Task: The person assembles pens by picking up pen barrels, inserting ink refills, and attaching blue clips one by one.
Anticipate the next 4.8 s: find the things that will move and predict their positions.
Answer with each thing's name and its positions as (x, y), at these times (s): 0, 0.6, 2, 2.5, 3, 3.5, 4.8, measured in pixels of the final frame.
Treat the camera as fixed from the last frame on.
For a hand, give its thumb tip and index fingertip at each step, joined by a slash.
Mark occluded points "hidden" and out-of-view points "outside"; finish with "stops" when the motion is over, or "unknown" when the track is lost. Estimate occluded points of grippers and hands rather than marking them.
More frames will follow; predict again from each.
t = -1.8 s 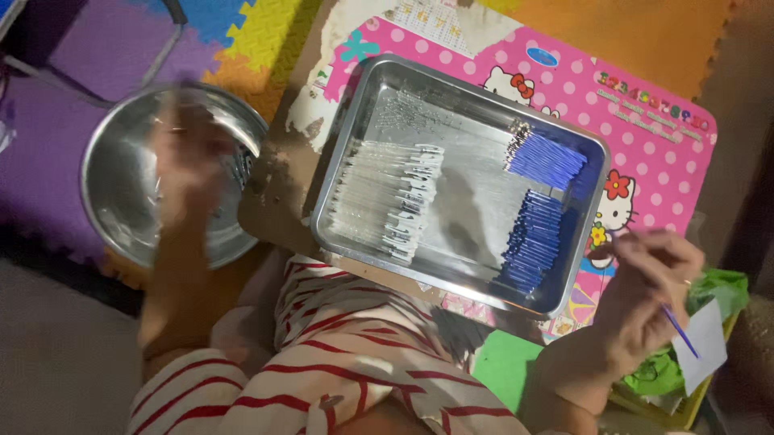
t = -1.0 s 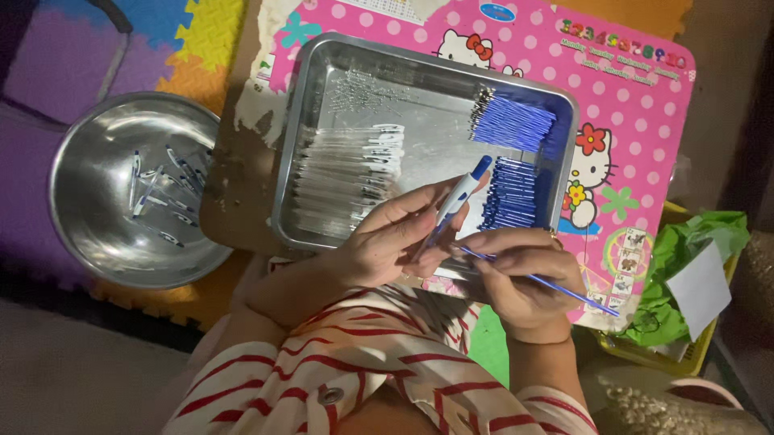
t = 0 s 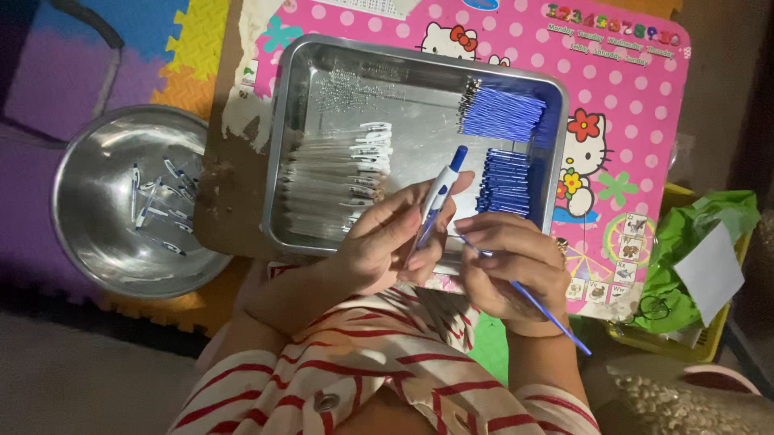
thin blue ink refill: (524, 291) (551, 252) (536, 227) (539, 239) (543, 237) (550, 219) (603, 228)
clear pen barrel with white clip: (429, 215) (456, 248) (450, 238) (441, 243) (445, 247) (428, 214) (442, 245)
blue pen plunger: (458, 158) (500, 217) (491, 198) (486, 195) (492, 201) (465, 164) (533, 189)
thin blue ink refill: (423, 234) (432, 271) (426, 261) (428, 258) (423, 266) (415, 235) (449, 242)
left hand: (420, 213)/(461, 183) (449, 251)/(483, 235) (445, 240)/(477, 212) (441, 236)/(477, 212) (446, 244)/(483, 223) (421, 211)/(465, 190) (439, 242)/(481, 233)
right hand: (459, 248)/(486, 269) (509, 208)/(497, 208) (491, 188)/(488, 192) (493, 189)/(475, 186) (498, 198)/(492, 198) (527, 192)/(502, 175) (574, 166)/(560, 165)

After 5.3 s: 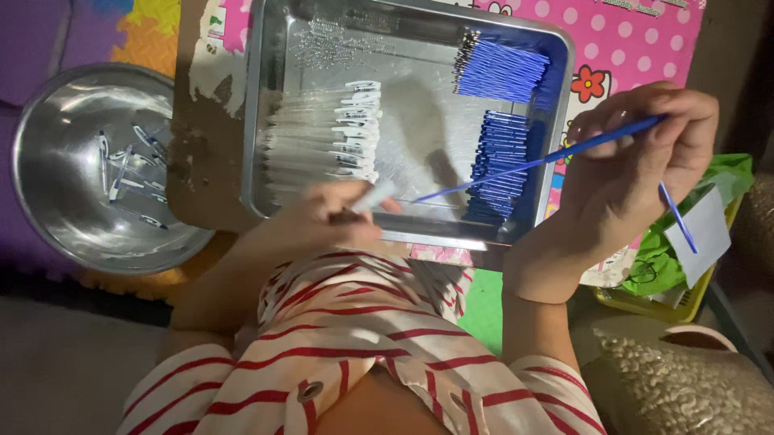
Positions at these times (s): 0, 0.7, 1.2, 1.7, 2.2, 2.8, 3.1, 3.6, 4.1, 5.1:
thin blue ink refill: (670, 203) (581, 119) (595, 133) (540, 241) (535, 248) (506, 222) (542, 205) (519, 175) (462, 182) hidden
clear pen barrel with white clip: (360, 205) (364, 66) (293, 71) (346, 122) (388, 157) (363, 146) (367, 154) (420, 128) (396, 129) (410, 171)
blue pen plunger: (602, 138) (492, 85) (521, 92) hidden hidden hidden hidden hidden hidden hidden
thin blue ink refill: (478, 182) (390, 85) (312, 58) (372, 111) (414, 152) (450, 151) (510, 136) (474, 121) (444, 109) (450, 118)
left hand: (379, 232)/(396, 216) (442, 102)/(444, 80) (371, 78)/(382, 63) (395, 136)/(400, 125) (443, 173)/(441, 165) (358, 124)/(409, 104) (361, 125)/(425, 105) (356, 132)/(397, 107) (395, 125)/(397, 111) (425, 161)/(412, 185)
right hand: (664, 119)/(645, 113) (533, 81)/(523, 78) (536, 107)/(538, 88) (531, 192)/(522, 187) (517, 200)/(504, 178) (460, 171)/(465, 168) (502, 159)/(507, 157) (473, 143)/(474, 148) (428, 145)/(420, 145) (445, 161)/(435, 167)

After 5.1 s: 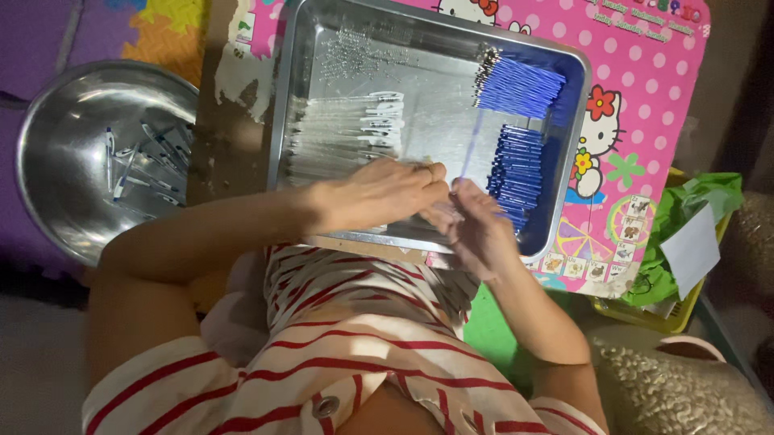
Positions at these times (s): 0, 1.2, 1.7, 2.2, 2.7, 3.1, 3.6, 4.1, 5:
thin blue ink refill: hidden hidden (499, 131) (406, 223) (399, 245) (471, 238) (543, 238) (590, 252) (534, 268)
clear pen barrel with white clip: (435, 193) (343, 50) (317, 105) (345, 214) hidden hidden hidden hidden hidden
clear pen barrel with white clip: hidden hidden hidden hidden hidden hidden (233, 134) (443, 210) (459, 215)
blue pen plunger: hidden hidden hidden hidden hidden hidden hidden (455, 146) (468, 167)
thin blue ink refill: hidden hidden hidden hidden hidden hidden hidden (442, 226) (457, 235)
left hand: (452, 185)/(435, 206) (327, 3)/outside (310, 89)/(298, 80) (80, 151)/(76, 137) (213, 173)/(184, 175) (209, 181)/(202, 181) (270, 157)/(203, 160) (438, 254)/(454, 219) (449, 253)/(459, 219)
right hand: (466, 183)/(455, 188) (528, 75)/(539, 61) (459, 110)/(463, 83) (378, 215)/(369, 204) (366, 228)/(374, 206) (448, 209)/(450, 201) (493, 228)/(493, 222) (526, 241)/(540, 238) (475, 243)/(501, 244)

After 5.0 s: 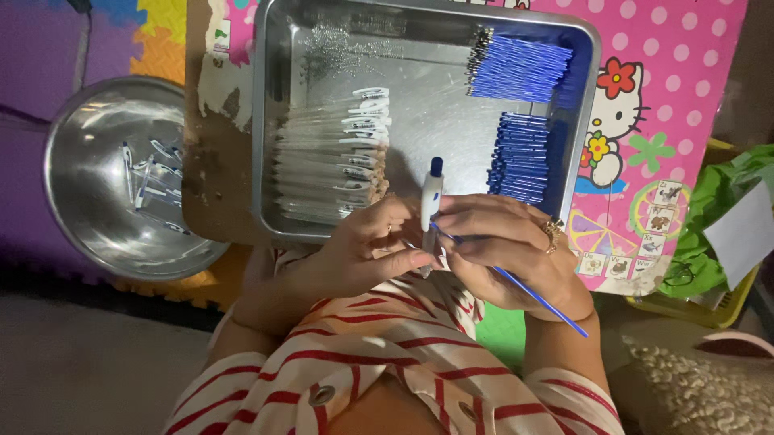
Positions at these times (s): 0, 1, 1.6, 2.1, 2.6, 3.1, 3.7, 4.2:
thin blue ink refill: (509, 278) (598, 270) (580, 223) (660, 226) (564, 193) (534, 225) (468, 209) (468, 208)
clear pen barrel with white clip: (429, 220) (423, 223) (455, 261) (414, 247) (330, 203) (422, 224) (370, 176) (256, 154)
blue pen plunger: (437, 167) (441, 156) (501, 208) (554, 165) (529, 159) hidden hidden hidden
thin blue ink refill: (428, 242) (422, 239) (445, 273) (404, 262) (329, 203) (407, 238) (387, 183) hidden
left hand: (424, 260)/(432, 223) (419, 263)/(443, 224) (432, 296)/(471, 265) (396, 278)/(427, 263) (333, 231)/(349, 193) (386, 262)/(411, 223) (347, 196)/(358, 170) (229, 135)/(255, 139)
right hand: (447, 250)/(470, 253) (555, 215)/(544, 231) (518, 193)/(495, 193) (607, 160)/(594, 155) (549, 161)/(549, 156) (493, 215)/(495, 154) (435, 197)/(425, 185) (448, 198)/(445, 188)

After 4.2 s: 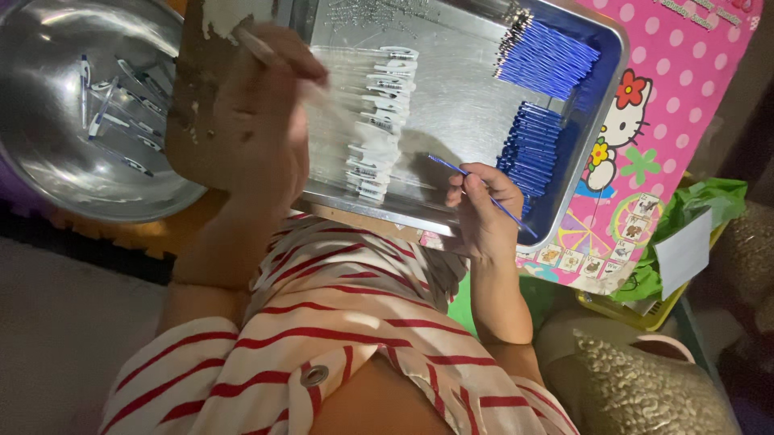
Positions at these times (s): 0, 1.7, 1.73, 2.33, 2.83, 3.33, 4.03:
thin blue ink refill: (484, 193) (599, 50) (592, 55) (422, 219) (391, 201) (440, 209) (629, 272)
clear pen barrel with white clip: (308, 91) hidden hidden (336, 181) hidden hidden hidden
left hand: (285, 62)/(309, 73) outside outside (60, 53)/(18, 38) (201, 121)/(168, 121) (200, 122)/(194, 128) (360, 161)/(378, 110)
right hand: (466, 180)/(463, 169) (585, 36)/(584, 27) (584, 34)/(581, 22) (383, 178)/(383, 157) (367, 166)/(369, 161) (415, 177)/(414, 165) (542, 241)/(561, 243)

